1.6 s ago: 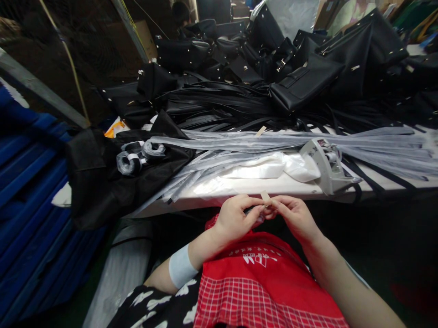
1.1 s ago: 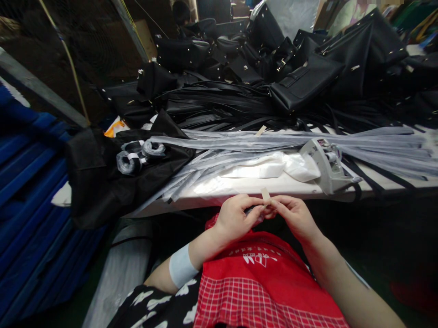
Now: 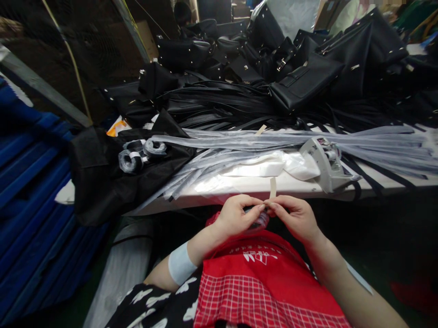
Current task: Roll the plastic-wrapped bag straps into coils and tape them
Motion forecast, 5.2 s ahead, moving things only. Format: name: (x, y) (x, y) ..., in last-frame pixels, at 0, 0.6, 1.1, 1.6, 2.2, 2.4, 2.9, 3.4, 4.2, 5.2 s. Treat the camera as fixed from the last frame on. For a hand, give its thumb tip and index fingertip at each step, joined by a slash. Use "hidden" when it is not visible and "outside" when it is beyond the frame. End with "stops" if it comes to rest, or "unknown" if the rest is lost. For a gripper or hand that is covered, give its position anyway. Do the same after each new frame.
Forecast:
plastic-wrapped bag strap: (260, 220) (280, 243) (304, 262) (314, 233) (307, 215) (301, 224) (289, 247) (278, 245) (280, 242) (269, 232)
small paper strip: (272, 190) (280, 221) (306, 234) (317, 211) (307, 201) (299, 208) (290, 227) (283, 229) (286, 230) (289, 228)
left hand: (264, 208)/(268, 207) (281, 234)/(285, 234) (308, 250)/(309, 251) (313, 222)/(317, 229) (308, 206)/(312, 217) (303, 215)/(306, 226) (291, 237)/(294, 248) (279, 233)/(287, 237) (282, 233)/(285, 237) (272, 214)/(276, 216)
right hand: (269, 206)/(264, 205) (287, 223)/(279, 225) (313, 240)/(302, 239) (318, 217)/(310, 216) (312, 200)/(305, 203) (306, 208)/(299, 210) (296, 230)/(290, 230) (289, 229)/(284, 219) (288, 228)/(290, 237) (294, 234)/(291, 232)

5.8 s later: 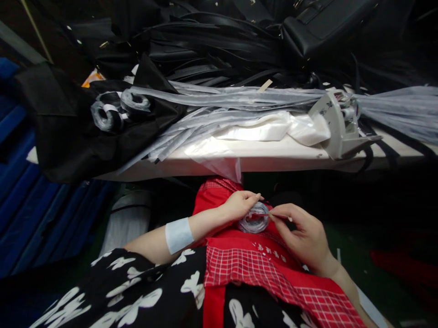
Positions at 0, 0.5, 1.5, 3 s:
plastic-wrapped bag strap: (255, 218) (257, 226) (262, 228) (276, 186)
small paper strip: (264, 214) (266, 219) (268, 218) (272, 181)
left hand: (261, 195)/(265, 201) (264, 210)/(267, 217) (271, 209)/(265, 212) (277, 184)/(272, 178)
right hand: (274, 218)/(271, 218) (266, 209)/(267, 213) (271, 217)/(264, 219) (382, 127)/(366, 132)

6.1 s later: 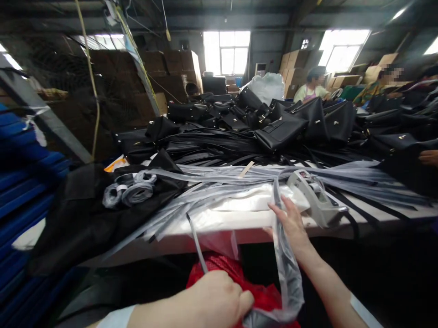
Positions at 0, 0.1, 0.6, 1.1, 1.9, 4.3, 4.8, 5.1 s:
plastic-wrapped bag strap: (289, 282) (299, 288) (310, 251) (291, 266) (263, 259) (274, 266) (268, 263) (265, 243)
left hand: (238, 315)/(242, 315) outside (300, 269)/(306, 254) (290, 301)/(290, 313) (228, 205)/(250, 241) (275, 280)/(267, 263) (257, 223)/(275, 255) (280, 272)/(269, 250)
right hand: (269, 223)/(270, 206) (270, 225)/(269, 215) (351, 325)/(317, 289) (289, 236)/(279, 230) (296, 284)/(287, 277) (322, 305)/(311, 327) (264, 275)/(258, 280) (287, 311)/(282, 319)

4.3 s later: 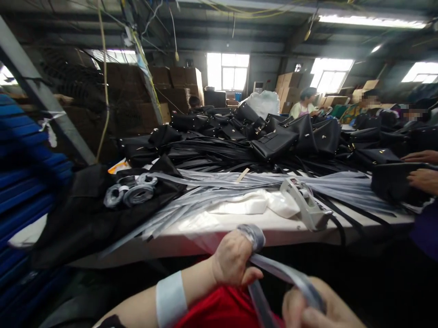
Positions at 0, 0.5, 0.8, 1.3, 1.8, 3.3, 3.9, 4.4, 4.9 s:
plastic-wrapped bag strap: (264, 255) (258, 252) (256, 234) (262, 253) (246, 218) (247, 248) (231, 226) (220, 214) (229, 281)
small paper strip: (242, 175) (242, 175) (242, 175) (242, 175) (242, 175) (242, 175) (242, 175) (239, 180) (233, 264)
left hand: (263, 264)/(258, 255) (249, 214)/(264, 242) (268, 256)/(260, 242) (264, 236)/(255, 267) (234, 194)/(248, 215) (247, 225)/(252, 214) (235, 206)/(241, 209) (221, 199)/(226, 203) (232, 244)/(240, 258)
right hand: (301, 282)/(295, 308) (255, 266)/(250, 273) (272, 287)/(269, 300) (287, 258)/(280, 263) (278, 253)/(269, 242) (248, 246)/(248, 247) (231, 218)/(231, 221) (242, 176)/(239, 177) (242, 246)/(242, 247)

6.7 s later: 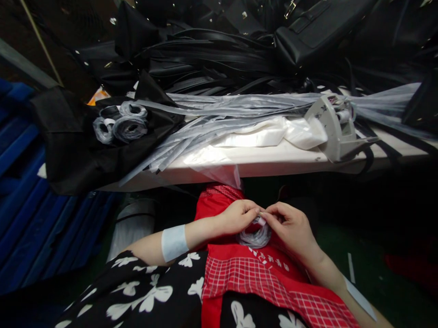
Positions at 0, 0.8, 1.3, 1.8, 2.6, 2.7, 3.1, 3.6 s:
plastic-wrapped bag strap: (255, 231) (252, 233) (252, 236) (243, 216) (257, 195) (258, 194) (274, 198) (279, 181)
small paper strip: (261, 220) (263, 214) (264, 220) (262, 213) (257, 197) (259, 196) (271, 201) (278, 182)
left hand: (261, 212)/(266, 220) (261, 216)/(263, 217) (265, 224)/(260, 211) (265, 208)/(263, 203) (259, 190)/(255, 191) (261, 189)/(256, 190) (273, 193)/(267, 193) (279, 180)/(273, 175)
right hand: (262, 214)/(265, 219) (271, 213)/(264, 218) (266, 219)/(264, 224) (268, 230)/(257, 206) (361, 127)/(356, 138) (364, 129)/(356, 138) (378, 137)/(371, 144) (330, 168)/(332, 176)

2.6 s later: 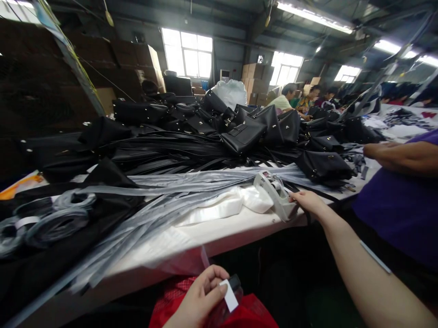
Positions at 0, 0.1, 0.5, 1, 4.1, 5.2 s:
plastic-wrapped bag strap: (224, 299) (225, 297) (239, 296) (240, 271) (12, 224) (12, 224)
plastic-wrapped bag strap: hidden hidden hidden hidden (279, 273) outside
small paper strip: (229, 295) (230, 293) (244, 295) (245, 267) hidden hidden
left hand: (229, 284)/(226, 282) (231, 282)/(228, 281) (243, 284)/(240, 281) (244, 265)/(239, 257) outside outside
right hand: (289, 194)/(291, 201) (291, 195)/(290, 201) (300, 202)/(300, 206) (285, 230)/(290, 238) (263, 209)/(256, 210) (290, 258)/(290, 254)

